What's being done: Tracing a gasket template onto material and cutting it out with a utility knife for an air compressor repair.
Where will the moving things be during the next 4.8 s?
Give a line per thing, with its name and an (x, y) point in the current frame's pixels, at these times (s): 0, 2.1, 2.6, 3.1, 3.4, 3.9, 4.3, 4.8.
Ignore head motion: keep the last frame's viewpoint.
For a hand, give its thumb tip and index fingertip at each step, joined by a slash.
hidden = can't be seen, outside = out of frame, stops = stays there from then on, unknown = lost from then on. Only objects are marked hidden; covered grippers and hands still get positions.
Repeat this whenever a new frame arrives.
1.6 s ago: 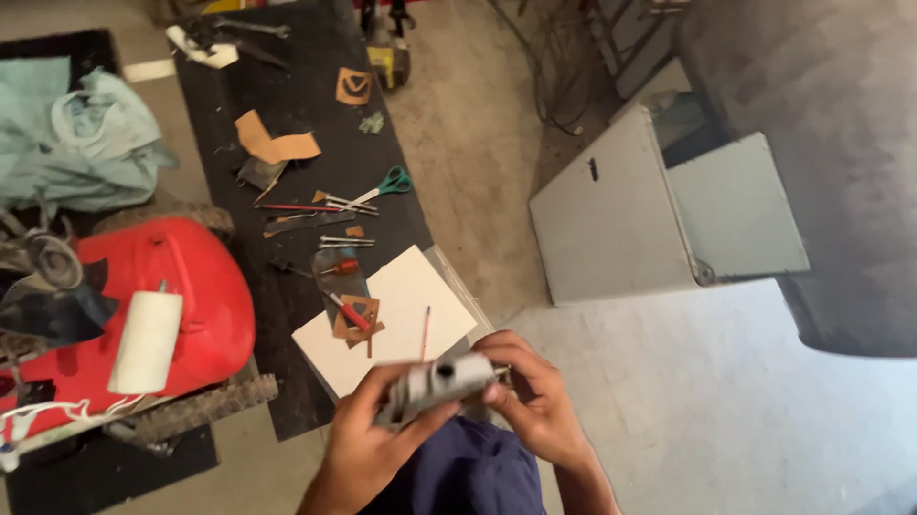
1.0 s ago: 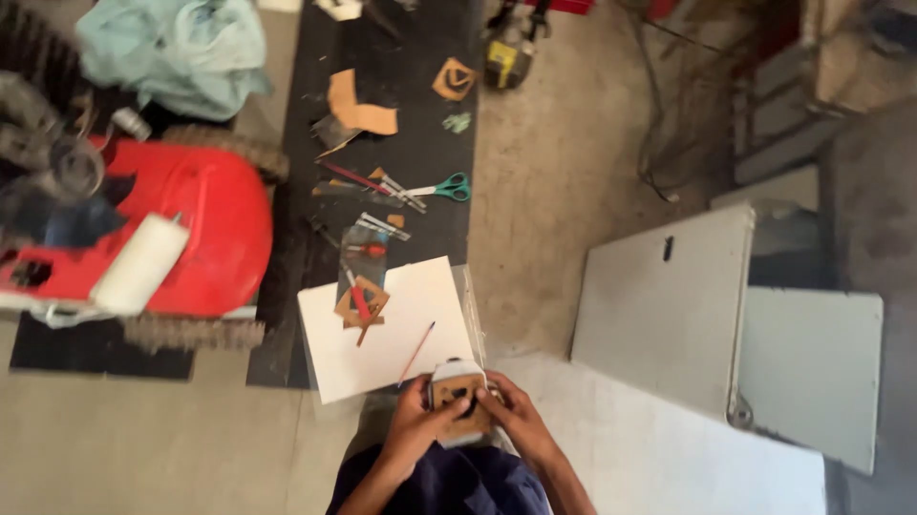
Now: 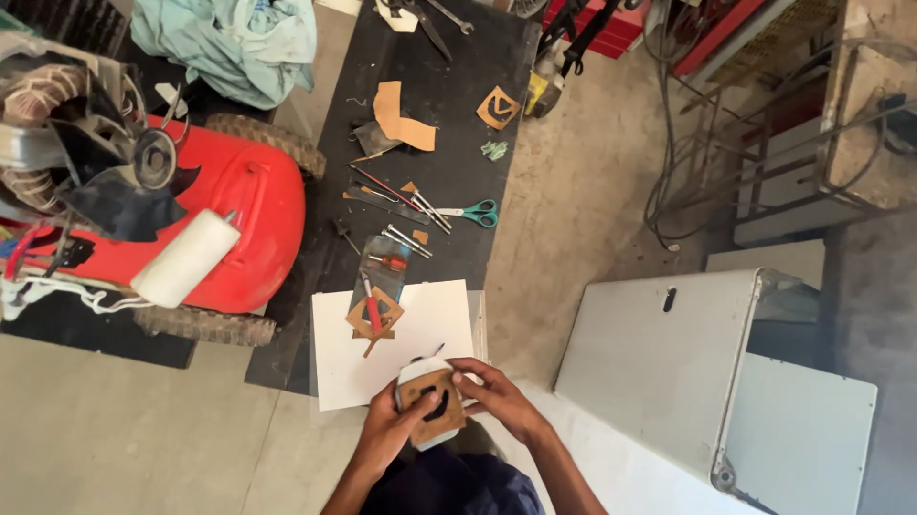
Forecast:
metal compressor head with brown gasket: (430, 403) outside outside outside outside outside outside outside
red-handled craft knife: (372, 308) hidden hidden (131, 50) (241, 13) outside outside (415, 31)
light green cloth: (229, 46) (229, 46) (229, 46) (229, 46) (298, 55) (412, 0) (468, 19) (440, 56)
left hand: (435, 393)/(432, 366) outside outside outside outside outside outside outside

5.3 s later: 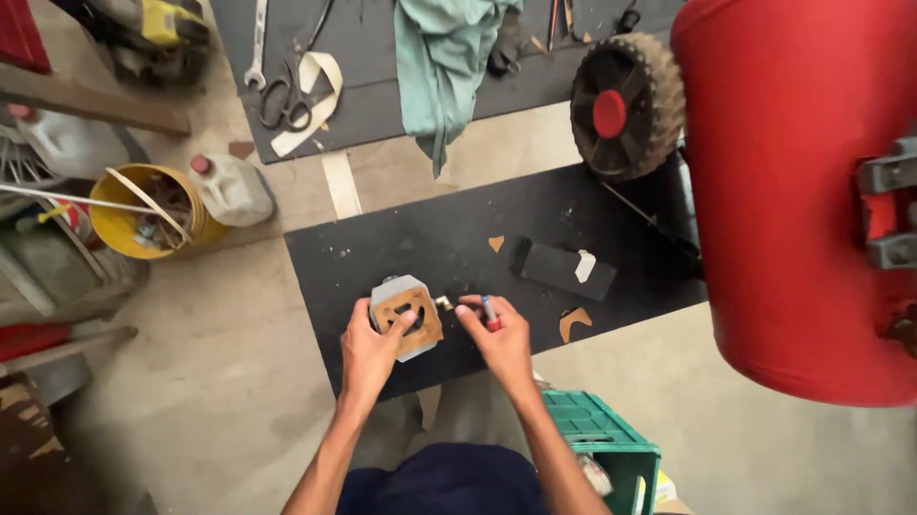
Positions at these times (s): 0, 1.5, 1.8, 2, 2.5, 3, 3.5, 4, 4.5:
red-handled craft knife: (490, 315) (489, 293) (492, 332) (484, 344) (491, 341) (473, 308) (458, 303) (446, 311) (443, 310)
left hand: (416, 316)/(386, 305) (418, 328)/(417, 303) (422, 330)/(420, 306) (421, 329)/(420, 307) (398, 330)/(417, 301) (415, 330)/(421, 301) stops
right hand: (455, 309)/(459, 298) (479, 297)/(492, 287) (482, 334)/(491, 315) (472, 346)/(482, 331) (478, 343)/(495, 328) (457, 303)/(472, 297) (440, 299)/(456, 292) (423, 301)/(426, 299) (421, 303)/(423, 299)

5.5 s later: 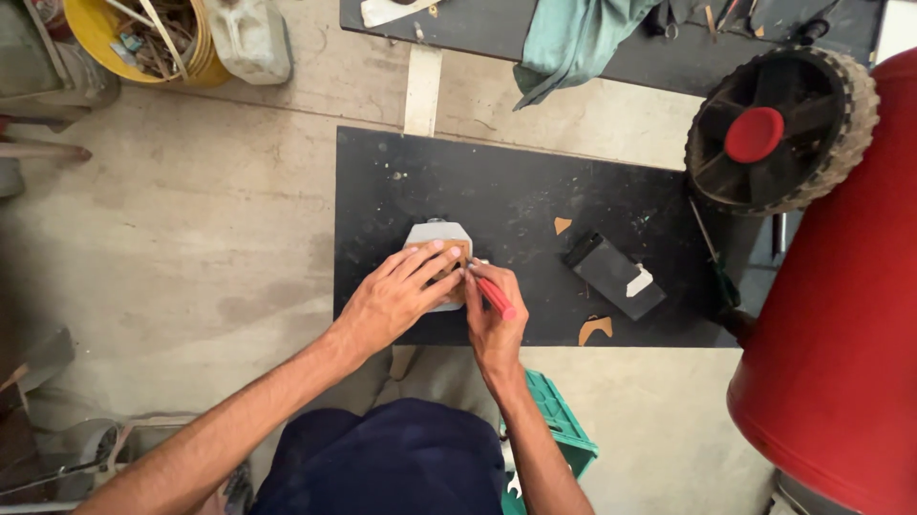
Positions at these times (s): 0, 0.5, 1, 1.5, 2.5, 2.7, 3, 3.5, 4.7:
red-handled craft knife: (490, 290) (490, 295) (486, 305) (488, 303) (487, 316) (487, 315) (485, 317) (485, 322) (483, 335)
right hand: (469, 276)/(472, 274) (467, 278)/(472, 275) (466, 282)/(468, 278) (466, 284)/(469, 281) (466, 293)/(470, 289) (466, 293)/(470, 291) (466, 296)/(469, 292) (465, 302)/(467, 298) (463, 311)/(467, 307)

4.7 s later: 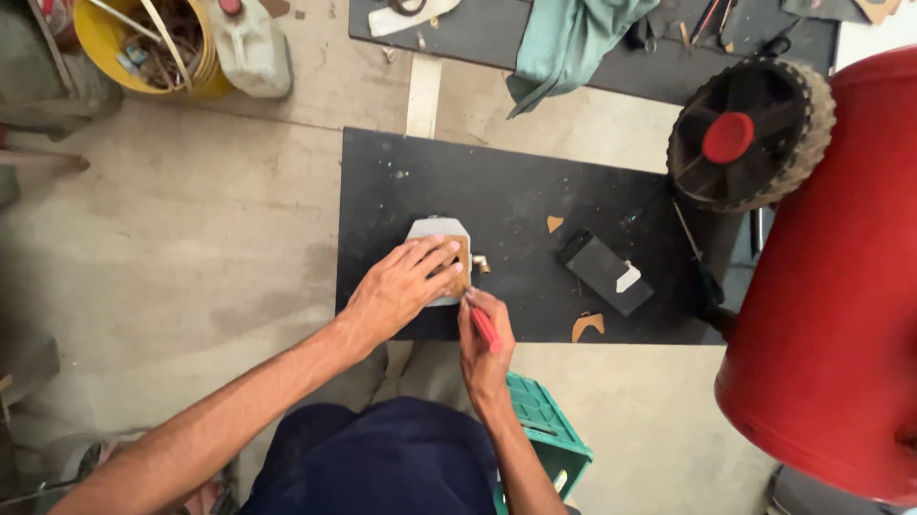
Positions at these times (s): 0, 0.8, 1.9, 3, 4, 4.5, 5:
red-handled craft knife: (483, 322) (481, 326) (495, 286) (484, 309) (484, 316) (485, 321) (483, 324)
right hand: (464, 299)/(468, 295) (463, 307)/(467, 302) (470, 264)/(476, 262) (466, 286)/(471, 282) (466, 297)/(469, 293) (466, 301)/(470, 297) (463, 304)/(468, 300)

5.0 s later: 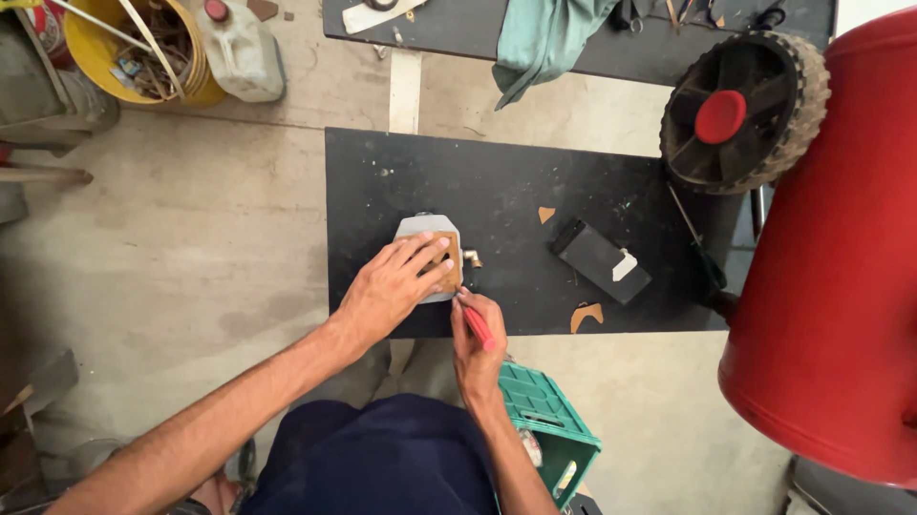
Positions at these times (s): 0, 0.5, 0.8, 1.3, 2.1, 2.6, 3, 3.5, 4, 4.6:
metal compressor head with brown gasket: (427, 259) (429, 258) (433, 258) (442, 260) (476, 240) (488, 228) (482, 226) (477, 226) stops
red-handled craft knife: (474, 320) (511, 335) (517, 351) (473, 336) (525, 268) (531, 241) (564, 247) (568, 252) (552, 254) (541, 247)
left hand: (446, 283)/(450, 262) (443, 287)/(450, 263) (442, 289)/(452, 265) (449, 290)/(456, 266) (487, 265)/(490, 225) (493, 249)/(491, 208) (498, 247)/(495, 212) (488, 246)/(507, 221) (483, 243)/(503, 215) (485, 252)/(500, 215)
right hand: (454, 301)/(458, 297) (487, 313)/(490, 309) (501, 331)/(500, 321) (445, 309)/(474, 310) (516, 248)/(526, 248) (524, 223)/(530, 214) (554, 227)/(562, 212) (545, 230)/(550, 219) (534, 233)/(535, 224) (521, 227)/(524, 220)

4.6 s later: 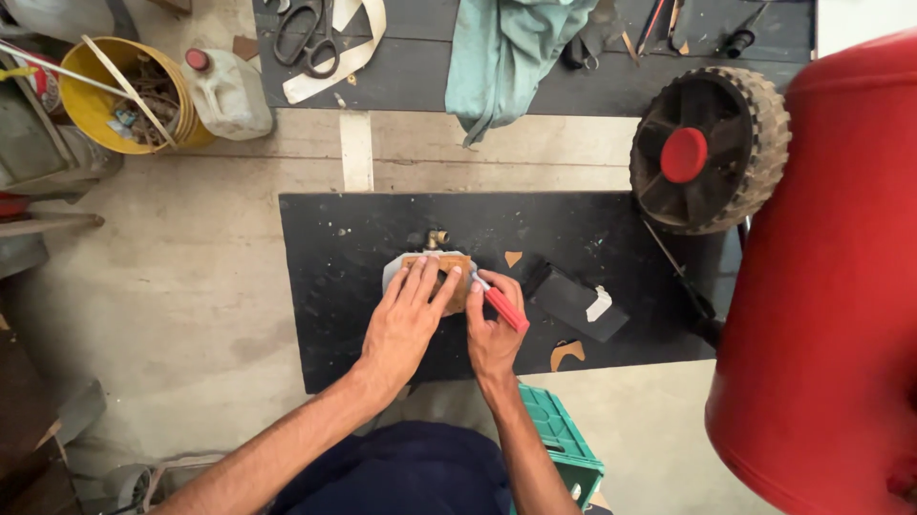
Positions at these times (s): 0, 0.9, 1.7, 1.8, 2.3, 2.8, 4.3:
red-handled craft knife: (499, 302) (484, 298) (482, 303) (483, 296) (481, 307) (481, 303) (477, 328)
right hand: (477, 282)/(480, 275) (465, 279)/(470, 271) (463, 283)/(468, 275) (463, 284)/(467, 277) (462, 287)/(465, 277) (461, 293)/(465, 283) (458, 309)/(462, 298)

